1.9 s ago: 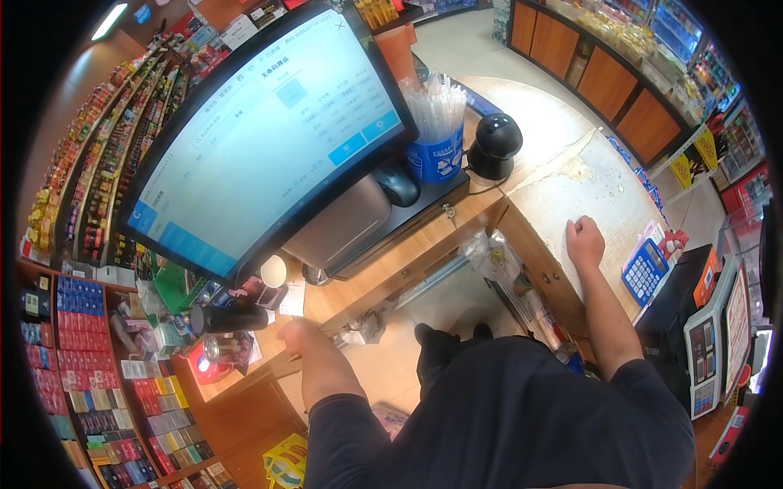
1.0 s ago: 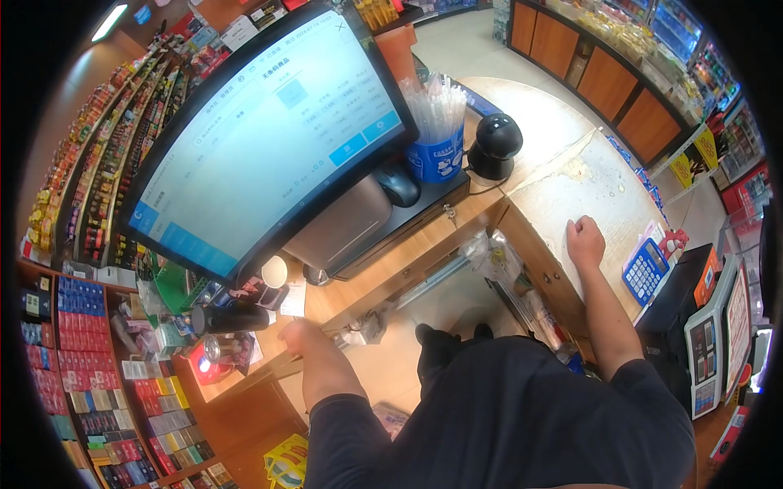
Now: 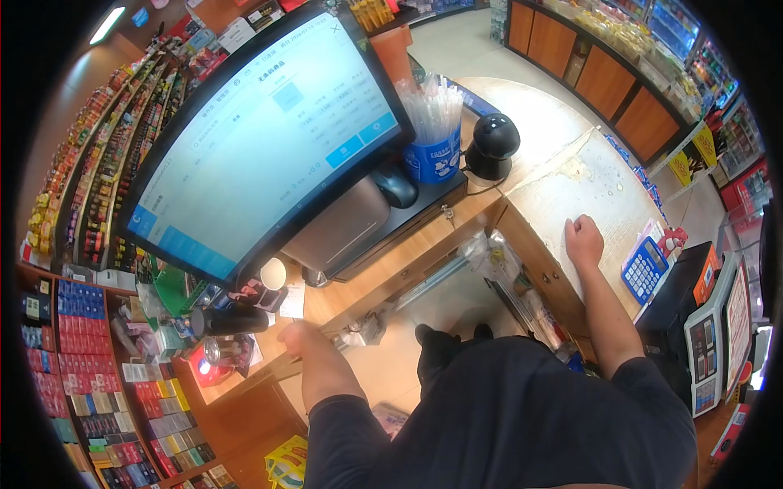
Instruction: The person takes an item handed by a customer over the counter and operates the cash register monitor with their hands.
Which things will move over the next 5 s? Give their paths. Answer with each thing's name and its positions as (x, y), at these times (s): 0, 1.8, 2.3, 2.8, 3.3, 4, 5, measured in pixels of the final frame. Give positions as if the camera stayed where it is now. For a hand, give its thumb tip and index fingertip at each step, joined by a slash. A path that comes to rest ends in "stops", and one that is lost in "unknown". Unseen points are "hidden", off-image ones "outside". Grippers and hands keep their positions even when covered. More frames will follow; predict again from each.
left hand: (281, 341)/(295, 346) (291, 336)/(291, 342) (291, 336)/(289, 346) (293, 330)/(289, 340) (289, 338)/(296, 345) (286, 338)/(295, 348) (292, 334)/(291, 343)

